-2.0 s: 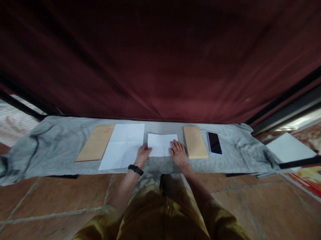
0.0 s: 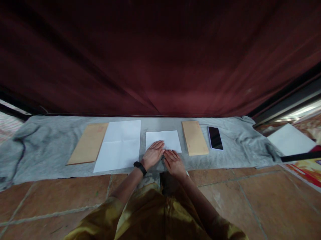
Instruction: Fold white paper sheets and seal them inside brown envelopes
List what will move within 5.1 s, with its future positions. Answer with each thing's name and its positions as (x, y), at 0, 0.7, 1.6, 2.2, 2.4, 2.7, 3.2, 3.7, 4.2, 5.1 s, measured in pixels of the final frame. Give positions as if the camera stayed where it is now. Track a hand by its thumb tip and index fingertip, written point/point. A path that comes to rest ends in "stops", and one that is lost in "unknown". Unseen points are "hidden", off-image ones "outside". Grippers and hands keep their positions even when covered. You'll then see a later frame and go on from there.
left hand: (163, 150)/(166, 145) (163, 140)/(165, 135) (162, 155)/(165, 150) (161, 155)/(164, 148) (161, 151)/(161, 143) (161, 147)/(161, 138) (156, 145)/(152, 136) (163, 144)/(162, 136) (162, 145)/(164, 137) (158, 146)/(157, 137)
right hand: (165, 161)/(162, 154) (165, 161)/(161, 153) (164, 151)/(161, 146) (163, 143)/(161, 137) (163, 143)/(161, 136) (163, 143)/(162, 136) (169, 142)/(169, 135) (163, 139)/(163, 133) (163, 141)/(163, 135) (169, 142)/(170, 135)

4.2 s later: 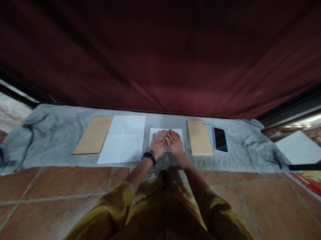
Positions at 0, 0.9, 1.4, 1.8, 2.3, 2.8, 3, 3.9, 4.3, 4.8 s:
left hand: (166, 142)/(168, 134) (161, 143)/(161, 134) (164, 143)/(165, 135) (161, 144)/(160, 136) (160, 144)/(159, 135) (169, 144)/(171, 136) (168, 144)/(171, 137) (166, 139)/(166, 131) stops
right hand: (167, 138)/(167, 132) (173, 140)/(174, 133) (168, 141)/(168, 134) (172, 142)/(172, 135) (176, 143)/(177, 135) (172, 141)/(170, 134) (171, 141)/(171, 134) (174, 142)/(175, 135) (173, 143)/(173, 136) (169, 142)/(167, 135)

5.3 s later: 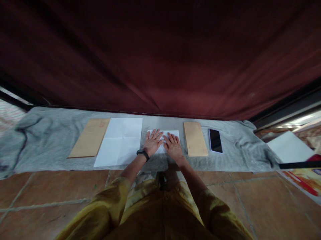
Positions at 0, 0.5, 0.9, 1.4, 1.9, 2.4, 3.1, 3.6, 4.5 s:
left hand: (162, 141)/(163, 133) (159, 144)/(159, 136) (162, 146)/(163, 138) (166, 151)/(168, 143) (166, 149)/(168, 141) (162, 145)/(164, 137) (161, 146)/(165, 139) (163, 144)/(166, 138) (161, 150)/(166, 144)
right hand: (164, 144)/(164, 137) (167, 143)/(166, 136) (171, 144)/(171, 137) (171, 144)/(171, 137) (172, 145)/(172, 137) (174, 147)/(174, 139) (165, 154)/(162, 147) stops

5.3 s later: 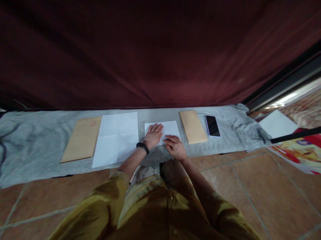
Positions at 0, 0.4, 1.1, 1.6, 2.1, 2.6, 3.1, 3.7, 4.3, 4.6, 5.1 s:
small folded white paper sheet: (162, 133) (162, 133) (162, 133) (162, 133) (162, 133) (162, 132) (163, 120) (162, 139) (163, 135) stops
left hand: (162, 134)/(164, 128) (162, 144)/(165, 136) (158, 146)/(159, 137) (158, 146)/(158, 137) (158, 146)/(158, 136) (157, 145)/(157, 136) (145, 142)/(141, 132) (145, 145)/(149, 140) (152, 142)/(152, 137) (152, 141)/(150, 134) (153, 141)/(150, 132)
right hand: (167, 145)/(163, 142) (169, 142)/(166, 136) (163, 138)/(160, 131) (171, 136)/(171, 129) (175, 138)/(178, 131) (176, 134)/(175, 136) (173, 128)/(169, 125) (170, 153)/(166, 151) (173, 139)/(176, 128) (174, 140)/(179, 130) (174, 139)/(176, 131)

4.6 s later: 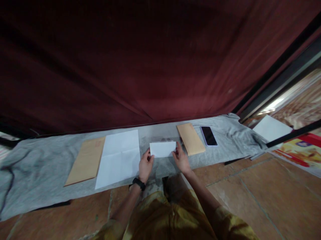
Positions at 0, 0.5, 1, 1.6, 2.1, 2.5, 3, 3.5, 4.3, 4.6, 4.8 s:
left hand: (153, 156)/(151, 150) (153, 155)/(150, 147) (154, 155)/(154, 151) (167, 165)/(167, 155) (163, 164)/(164, 153) (160, 164)/(156, 153) (164, 158)/(163, 148) (163, 152)/(160, 143) (163, 157)/(164, 150) stops
right hand: (173, 153)/(177, 142) (174, 152)/(174, 144) (173, 152)/(171, 147) (173, 153)/(170, 148) (163, 160)/(162, 152) (165, 162)/(166, 151) (167, 161)/(167, 151) (167, 160)/(166, 151) (170, 149)/(168, 142) (170, 150)/(168, 144) (169, 161)/(166, 154)

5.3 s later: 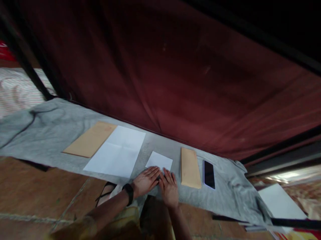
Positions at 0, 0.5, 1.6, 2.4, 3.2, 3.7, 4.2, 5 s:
left hand: (158, 181)/(162, 174) (151, 178)/(152, 168) (160, 162)/(162, 160) (149, 167)/(149, 160) (150, 170)/(153, 164) (158, 187)/(158, 174) (157, 189)/(158, 175) (157, 172)/(157, 163)
right hand: (161, 181)/(159, 173) (165, 183)/(165, 173) (177, 172)/(179, 167) (172, 171)/(171, 167) (156, 180)/(156, 170) (159, 184)/(158, 172) (165, 187)/(165, 175) (159, 181)/(158, 172)

